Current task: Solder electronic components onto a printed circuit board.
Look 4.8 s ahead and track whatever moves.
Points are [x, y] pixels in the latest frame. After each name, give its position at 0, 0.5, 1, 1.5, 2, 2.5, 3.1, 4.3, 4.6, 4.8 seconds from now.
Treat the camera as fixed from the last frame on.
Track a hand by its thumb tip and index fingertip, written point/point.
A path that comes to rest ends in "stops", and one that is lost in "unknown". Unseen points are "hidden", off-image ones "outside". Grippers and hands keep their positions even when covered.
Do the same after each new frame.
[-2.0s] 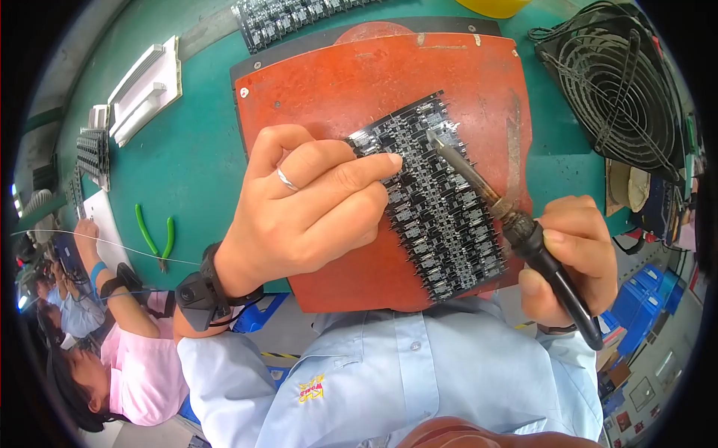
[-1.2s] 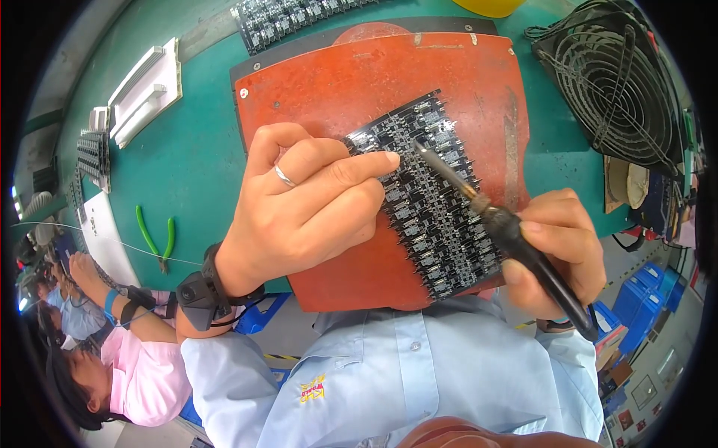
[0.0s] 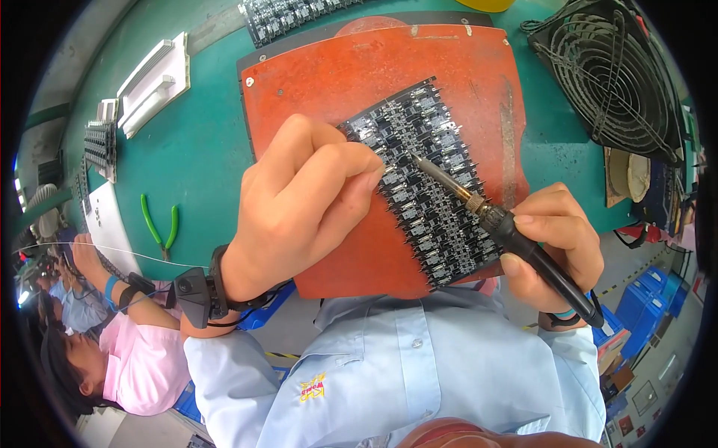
black-handled soldering iron: [503, 228] [500, 229] [498, 229] [497, 233] [497, 236] [505, 232] [532, 241] [505, 247] stops
thin silver solder wire: [179, 264] [189, 255] [188, 255] [188, 262] [188, 262] [186, 260] [188, 278] [177, 276] [192, 260] [192, 247]
left hand: [363, 168]/[366, 158] [374, 158]/[380, 151] [380, 156]/[387, 149] [368, 190]/[370, 194] [369, 190]/[364, 198] [361, 191]/[370, 195] [343, 211]/[333, 207] [385, 172]/[391, 166] [381, 167]/[394, 162] [380, 164]/[395, 161]
right hand: [501, 255]/[519, 223] [498, 261]/[518, 224] [500, 254]/[516, 224] [498, 254]/[514, 225] [496, 257]/[514, 229] [502, 258]/[525, 227] [522, 272]/[550, 239] [503, 268]/[520, 241] stops

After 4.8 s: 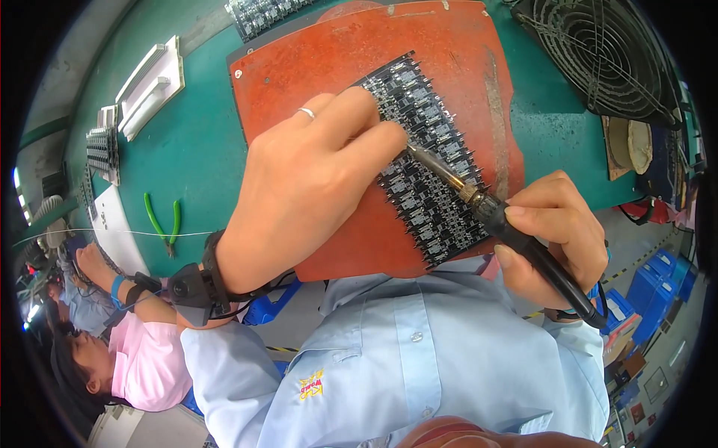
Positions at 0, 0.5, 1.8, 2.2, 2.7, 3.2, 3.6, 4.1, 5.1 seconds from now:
black-handled soldering iron: [497, 221] [495, 222] [492, 226] [522, 221] [523, 235] [504, 234] [501, 236] [501, 238] [530, 231]
thin silver solder wire: [188, 234] [191, 254] [199, 245] [196, 251] [198, 274] [202, 267] [207, 237] stops
left hand: [367, 143]/[380, 138] [366, 158]/[362, 156] [358, 187]/[365, 192] [357, 188]/[367, 188] [346, 203]/[321, 194] [356, 182]/[358, 172] [374, 168]/[376, 161] [387, 169]/[392, 162] [365, 198]/[376, 202]
right hand: [499, 246]/[513, 212] [501, 244]/[510, 216] [491, 252]/[507, 214] [519, 247]/[542, 218] [520, 260]/[540, 231] [506, 257]/[520, 228] [505, 258]/[516, 227] [500, 263]/[516, 230] [526, 257]/[548, 229]

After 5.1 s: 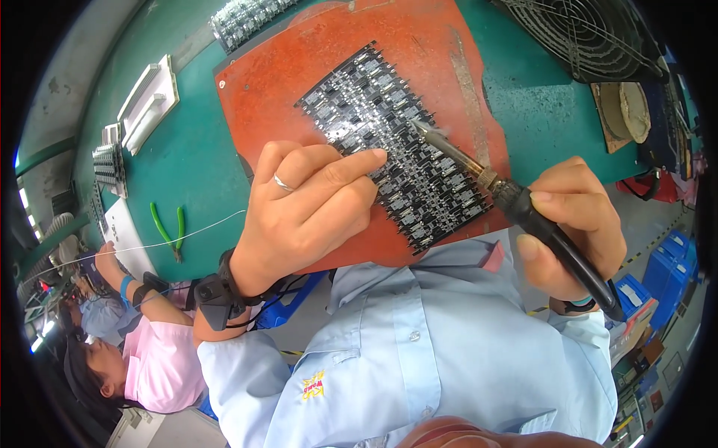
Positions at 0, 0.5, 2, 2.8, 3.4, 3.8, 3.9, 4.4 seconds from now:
black-handled soldering iron: [517, 206] [509, 228] [490, 235] [527, 229] [508, 247] [500, 243] stops
thin silver solder wire: [204, 230] [203, 232] [209, 221] [206, 212] [215, 236] [218, 237] [218, 235] [219, 216]
left hand: [351, 188]/[358, 190] [346, 192]/[335, 187] [358, 185]/[367, 182] [362, 200]/[362, 198] [353, 183]/[348, 181] [358, 193]/[358, 188] [365, 193]/[365, 189] [385, 180]/[386, 176]
right hand: [518, 236]/[535, 201] [510, 254]/[527, 221] [498, 251]/[504, 230] [525, 258]/[545, 223] [506, 268]/[522, 238] [503, 265]/[513, 235] stops

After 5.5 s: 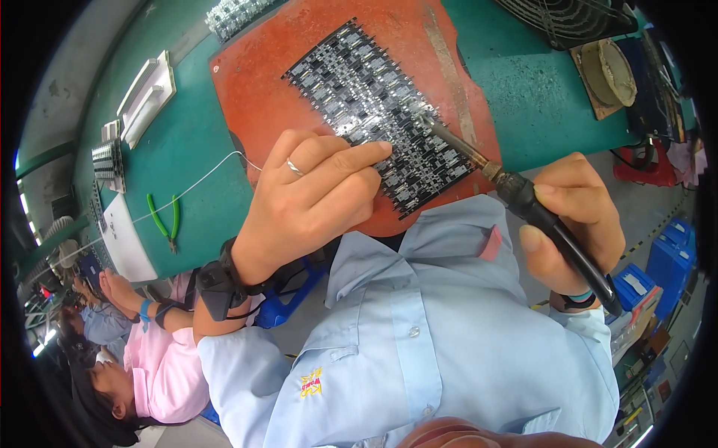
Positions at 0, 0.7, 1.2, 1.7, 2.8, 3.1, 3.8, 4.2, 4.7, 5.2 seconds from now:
black-handled soldering iron: [521, 198] [501, 218] [495, 218] [493, 218] [515, 215] [522, 219] [507, 219] [520, 217] [506, 230] [502, 232]
thin silver solder wire: [204, 177] [208, 198] [211, 189] [214, 185] [212, 190] [213, 193] [219, 185] [228, 194] [230, 186] [233, 184]
left hand: [357, 178]/[365, 177] [355, 173]/[360, 164] [374, 168]/[373, 159] [378, 162]/[383, 153] [367, 196]/[370, 188] [357, 188]/[351, 181] [379, 181]/[379, 175] [363, 179]/[362, 168] [379, 191]/[381, 179] [386, 179]/[389, 168]
right hand: [521, 231]/[541, 196] [504, 246]/[516, 210] [502, 241]/[507, 210] [498, 246]/[508, 213] [517, 245]/[532, 206] [519, 251]/[537, 213] [506, 245]/[521, 207] [518, 250]/[535, 210] [507, 258]/[522, 224] [506, 258]/[517, 226]

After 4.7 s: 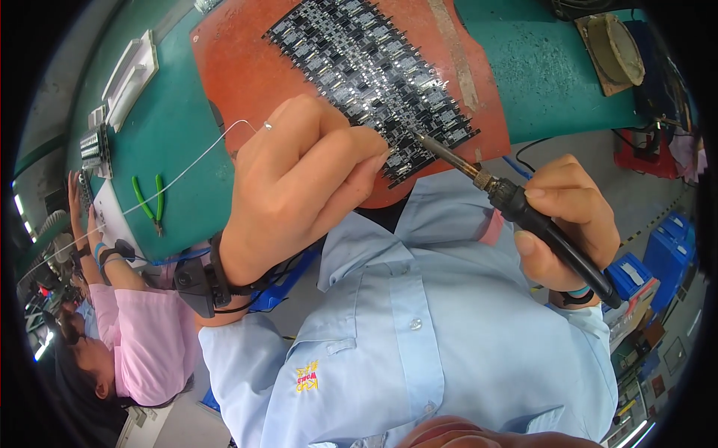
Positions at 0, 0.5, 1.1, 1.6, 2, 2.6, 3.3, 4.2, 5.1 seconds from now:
black-handled soldering iron: [514, 204] [509, 205] [501, 215] [507, 212] [507, 210] [526, 215] [521, 212] [511, 221] [506, 232]
thin silver solder wire: [202, 156] [207, 155] [207, 155] [210, 198] [209, 198] [208, 211] [214, 215] [213, 210] [221, 233]
left hand: [369, 158]/[371, 142] [377, 145]/[381, 132] [365, 152]/[371, 143] [368, 174]/[372, 171] [365, 174]/[373, 166] [364, 165]/[363, 158] [374, 157]/[378, 148] [383, 170]/[388, 159] [374, 182]/[386, 183]
right hand: [514, 235]/[532, 196] [513, 236]/[526, 199] [510, 236]/[518, 210] [512, 240]/[526, 209] [513, 237]/[526, 204] [524, 245]/[544, 207] [522, 239]/[540, 199] [513, 249]/[528, 216] [510, 256]/[523, 232]

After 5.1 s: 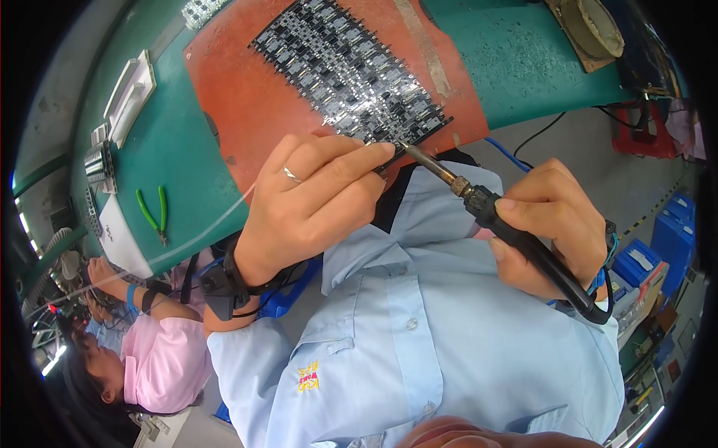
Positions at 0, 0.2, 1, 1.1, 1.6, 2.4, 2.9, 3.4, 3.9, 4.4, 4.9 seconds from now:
black-handled soldering iron: [491, 214] [492, 211] [569, 149] [602, 123] [617, 98] [513, 49] [519, 60] [518, 60] [518, 60] [517, 61] [523, 58]
thin silver solder wire: [213, 226] [215, 239] [208, 249] [208, 246] [151, 230] [89, 208] stops
black circuit board panel: [352, 76] [352, 76] [352, 76] [352, 76] [352, 76] [334, 73] outside outside outside outside outside
left hand: [360, 178]/[369, 176] [363, 183]/[367, 178] [356, 184]/[363, 176] [359, 184]/[367, 176] [212, 103]/[210, 83] [321, 122]/[291, 58] [225, 8]/outside [241, 3]/outside outside [246, 2]/outside outside
right hand: [500, 240]/[506, 210] [502, 234]/[507, 204] [570, 186]/[592, 142] [601, 146]/[614, 119] [618, 117]/[633, 108] [517, 75]/[522, 44] [521, 82]/[528, 53] [524, 87]/[531, 57] [523, 87]/[530, 57] [522, 85]/[530, 58] [525, 80]/[528, 54]

